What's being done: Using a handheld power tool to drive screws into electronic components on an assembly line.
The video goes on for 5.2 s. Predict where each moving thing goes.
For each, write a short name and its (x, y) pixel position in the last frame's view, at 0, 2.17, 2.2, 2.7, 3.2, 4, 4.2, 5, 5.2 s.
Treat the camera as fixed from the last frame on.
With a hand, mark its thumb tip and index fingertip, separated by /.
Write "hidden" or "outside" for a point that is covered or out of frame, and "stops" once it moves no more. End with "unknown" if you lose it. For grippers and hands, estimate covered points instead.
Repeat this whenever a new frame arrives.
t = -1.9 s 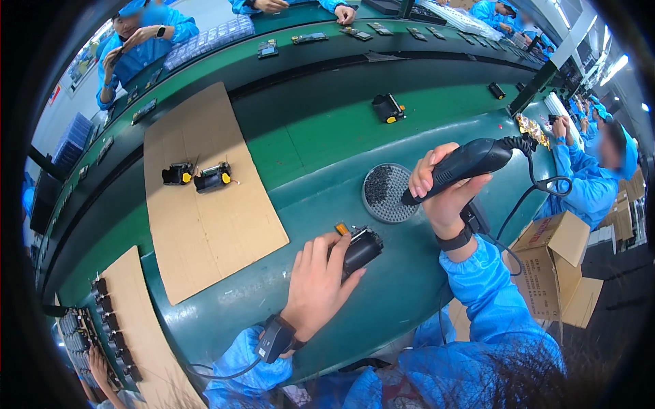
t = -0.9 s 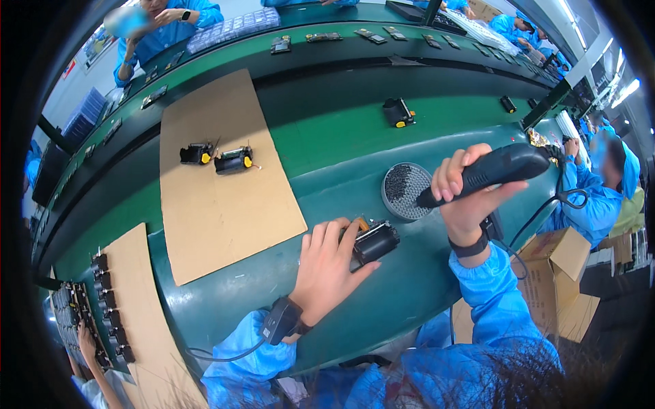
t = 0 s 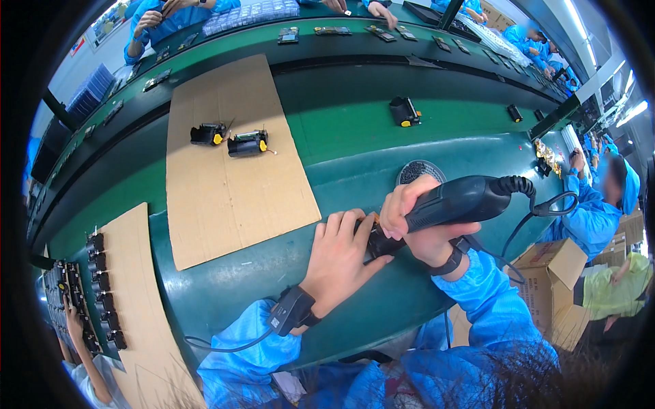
black electric screwdriver: (448, 204) (492, 213) (490, 213) (496, 214) (488, 210) (492, 205) (495, 210) (503, 176) (496, 174)
black printer module with yellow gear: (382, 241) (122, 359) (122, 370) (119, 346) (121, 357) stops
black printer module with yellow gear: (404, 111) (404, 111) (404, 111) (404, 111) (404, 111) (355, 152) (389, 233) (385, 239) (386, 238)
left hand: (386, 259)/(373, 222) (133, 363)/(104, 348) (130, 370)/(104, 360) (127, 345)/(106, 342) (308, 162)/(304, 138) (348, 173)/(349, 136) (376, 260)/(383, 216) stops
right hand: (490, 236)/(405, 202) (521, 215)/(476, 208) (521, 214)/(476, 208) (527, 216)/(481, 209) (516, 221)/(458, 211) (515, 215)/(459, 205) (519, 224)/(458, 209) (536, 200)/(474, 170) (529, 196)/(466, 168)

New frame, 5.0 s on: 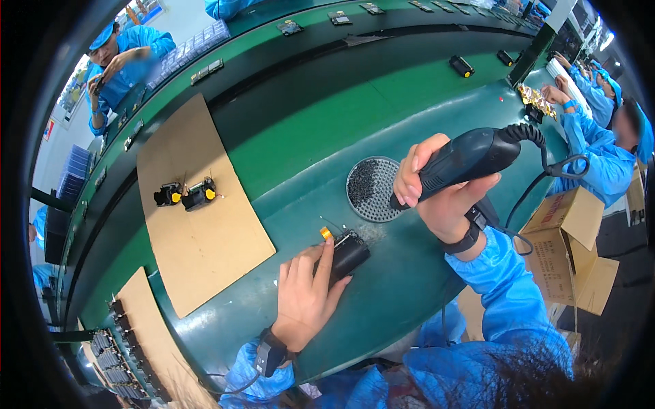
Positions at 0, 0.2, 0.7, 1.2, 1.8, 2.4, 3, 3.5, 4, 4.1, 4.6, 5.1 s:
black electric screwdriver: (458, 163) (449, 161) (441, 167) (429, 203) (394, 210) (407, 195) (443, 156) (435, 158) (400, 226) (395, 227) (383, 229) (370, 236)
right hand: (512, 184)/(418, 163) (501, 180)/(410, 162) (487, 188)/(399, 167) (506, 229)/(381, 211) (466, 239)/(350, 219) (475, 218)/(365, 188) (495, 168)/(415, 149) (485, 174)/(404, 153) (479, 252)/(359, 222) (471, 253)/(351, 224) (453, 255)/(343, 226) (429, 271)/(330, 235)

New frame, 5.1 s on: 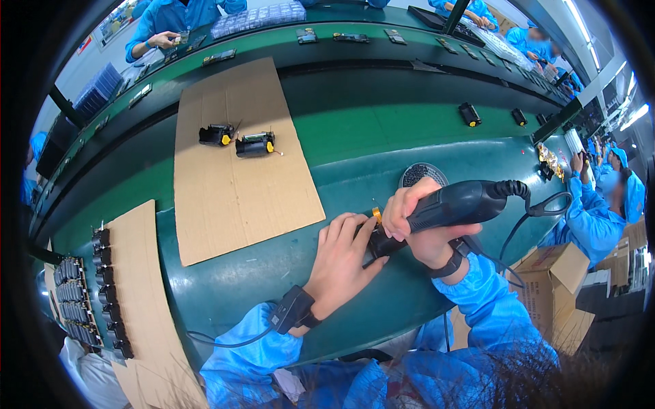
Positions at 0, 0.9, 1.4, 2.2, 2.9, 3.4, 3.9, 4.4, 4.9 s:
black electric screwdriver: (447, 209) (494, 212) (496, 215) (496, 215) (494, 215) (487, 205) (488, 210) (482, 212) (482, 212)
black printer module with yellow gear: (385, 241) (385, 240) (388, 233) (394, 228) (409, 228) (409, 216) (327, 278) (134, 358) (126, 364)
left hand: (381, 259)/(374, 226) (377, 262)/(373, 221) (377, 255)/(369, 222) (377, 253)/(367, 222) (385, 263)/(372, 223) (373, 257)/(354, 215) (310, 306)/(325, 274) (149, 359)/(114, 340) (135, 362)/(112, 356)
right hand: (488, 240)/(407, 205) (534, 225)/(470, 210) (525, 230)/(463, 217) (525, 232)/(458, 218) (525, 228)/(463, 216) (518, 208)/(457, 196) (520, 213)/(463, 201) (514, 210)/(465, 197) (515, 208)/(467, 198)

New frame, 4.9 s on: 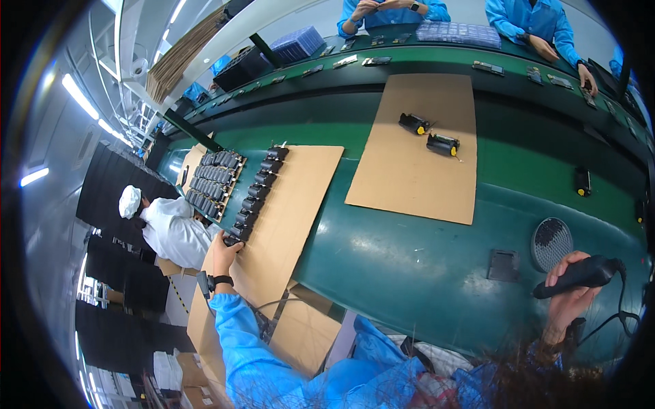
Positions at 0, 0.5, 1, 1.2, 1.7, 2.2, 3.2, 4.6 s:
black electric screwdriver: (578, 276) (589, 276) (598, 282) (601, 287) (587, 276) (594, 279) (612, 250) (578, 244)
black printer module with yellow gear: (232, 241) (260, 231) stops
black printer module with yellow gear: (582, 182) (582, 182) (582, 182) (582, 182) (582, 182) (555, 192) (509, 260) (505, 264)
left hand: (241, 245)/(223, 231) (469, 293)/(483, 268) (527, 307)/(530, 292) (533, 296)/(537, 280) (555, 175)/(579, 175) (529, 205)/(535, 172) (486, 276)/(508, 247) (490, 278)/(507, 248)
right hand: (602, 285)/(574, 258) (612, 294)/(582, 262) (611, 303)/(588, 274) (611, 315)/(587, 275) (594, 290)/(568, 266) (596, 296)/(577, 262) (626, 281)/(595, 239) (594, 283)/(556, 233)

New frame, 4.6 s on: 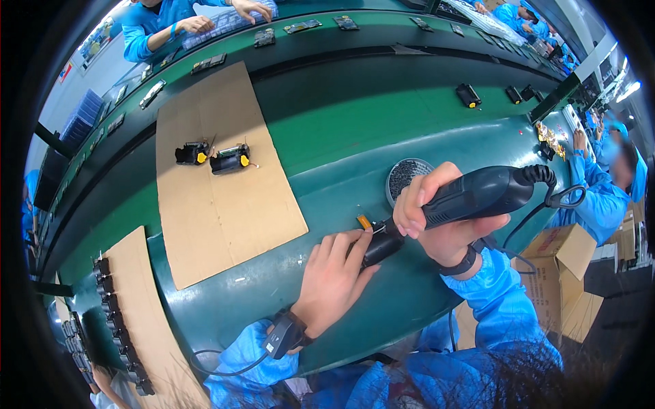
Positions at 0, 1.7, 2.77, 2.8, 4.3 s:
black electric screwdriver: (469, 196) (496, 160) (463, 211) (460, 211) (440, 221)
right hand: (518, 228)/(429, 197) (533, 175)/(476, 150) (518, 240)/(423, 206) (515, 242)/(419, 208) (497, 254)/(396, 215)

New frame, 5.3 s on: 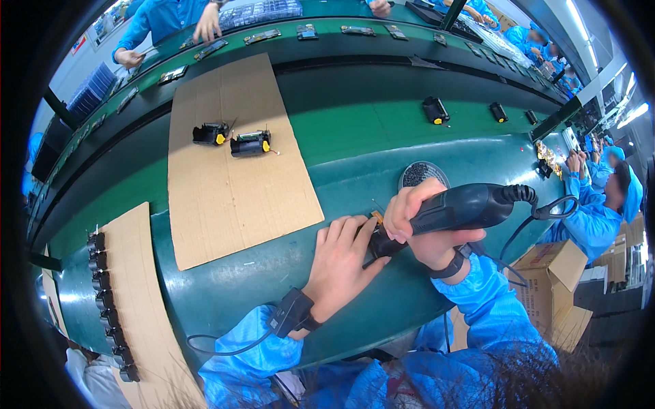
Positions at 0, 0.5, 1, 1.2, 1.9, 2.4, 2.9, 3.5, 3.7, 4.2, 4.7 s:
black electric screwdriver: (452, 211) (453, 213) (480, 218) (482, 221) (492, 210) (488, 222) (482, 219) (475, 215) (482, 220) (478, 215) (477, 210)
black printer module with yellow gear: (386, 242) (386, 242) (378, 241) (366, 249) (294, 268) (223, 309) (141, 390) hidden hidden hidden hidden
left hand: (383, 261)/(376, 227) (384, 264)/(376, 228) (375, 261)/(374, 226) (364, 271)/(360, 235) (304, 298)/(282, 256) (241, 326)/(204, 284) (151, 388)/(128, 385) (130, 351)/(109, 339) (147, 314)/(114, 289) (230, 367)/(196, 306) (373, 135)/(395, 109)
right hand: (496, 246)/(411, 207) (493, 247)/(406, 215) (510, 235)/(445, 221) (509, 238)/(449, 225) (522, 222)/(462, 210) (523, 224)/(474, 215) unknown

